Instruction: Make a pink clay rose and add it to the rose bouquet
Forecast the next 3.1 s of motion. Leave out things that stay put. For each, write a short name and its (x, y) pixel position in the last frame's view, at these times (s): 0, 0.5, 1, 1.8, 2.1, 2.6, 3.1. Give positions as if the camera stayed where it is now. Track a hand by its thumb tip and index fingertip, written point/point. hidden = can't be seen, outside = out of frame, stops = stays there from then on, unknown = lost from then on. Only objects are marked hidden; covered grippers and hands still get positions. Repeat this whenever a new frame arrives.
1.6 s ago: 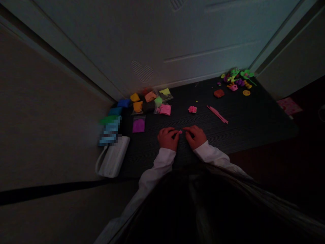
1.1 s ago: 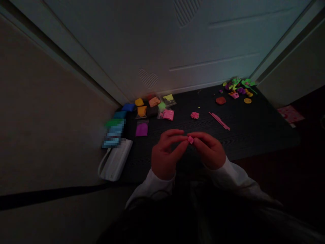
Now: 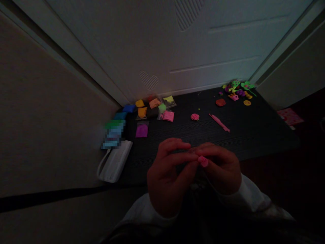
small pink clay rose: (203, 161) (205, 163) (199, 163) (198, 161) (186, 140) (185, 96) (172, 66)
pink flat-bladed sculpting tool: (220, 123) (220, 123) (220, 123) (220, 123) (220, 123) (214, 118) (218, 114)
left hand: (194, 164)/(197, 160) (197, 171)/(201, 167) (198, 168)/(196, 160) (198, 167)/(201, 161) (188, 143)/(186, 138) (186, 98)/(182, 94) (172, 69)/(174, 69)
right hand: (199, 164)/(199, 155) (201, 164)/(201, 160) (200, 166)/(200, 165) (203, 162)/(200, 163) (211, 141)/(208, 142) (217, 122)/(215, 120) (212, 122)/(212, 123)

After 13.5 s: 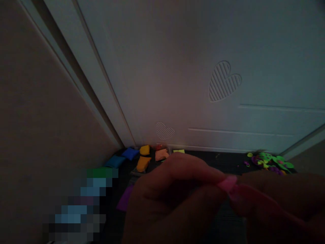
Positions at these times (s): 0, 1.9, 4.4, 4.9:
small pink clay rose: (229, 184) (204, 165) (214, 162) (216, 167)
left hand: (226, 191)/(221, 180) (204, 164)/(209, 166) (207, 160)/(212, 161) (208, 168)/(216, 170)

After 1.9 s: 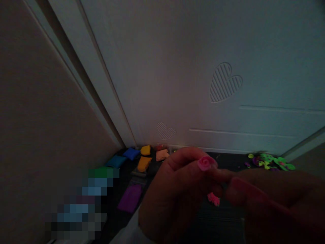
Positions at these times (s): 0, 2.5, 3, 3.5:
small pink clay rose: (205, 163) (214, 161) (217, 166) (216, 169)
pink flat-bladed sculpting tool: hidden (254, 187) (255, 188) (257, 197)
left hand: (204, 163)/(209, 164) (208, 159)/(213, 160) (209, 167)/(216, 169) (209, 170)/(218, 176)

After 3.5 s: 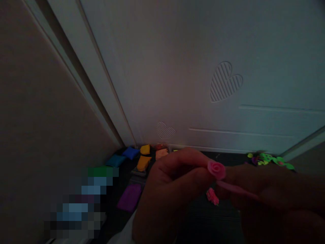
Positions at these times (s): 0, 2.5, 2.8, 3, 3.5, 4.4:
small pink clay rose: (217, 169) (203, 152) (210, 161) (213, 164) (212, 167) (209, 164)
pink flat-bladed sculpting tool: (259, 199) hidden hidden hidden hidden (262, 182)
left hand: (210, 171)/(220, 177) (198, 154)/(207, 158) (202, 160)/(211, 169) (204, 162)/(217, 175) (203, 166)/(213, 178) (203, 162)/(210, 174)

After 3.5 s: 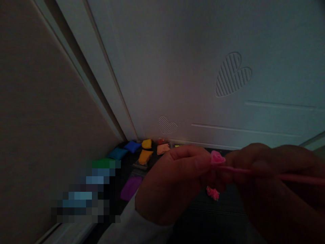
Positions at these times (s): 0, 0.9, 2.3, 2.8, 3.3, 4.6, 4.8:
small pink clay rose: (217, 159) (214, 156) (201, 137) (198, 136) (202, 138) (195, 135) (175, 127)
pink flat-bladed sculpting tool: (277, 176) (274, 175) (246, 191) hidden (245, 192) (240, 199) (253, 206)
left hand: (209, 158)/(219, 170) (208, 154)/(215, 166) (197, 145)/(207, 149) (194, 144)/(204, 144) (197, 145)/(207, 149) (189, 140)/(198, 143) (173, 133)/(178, 131)

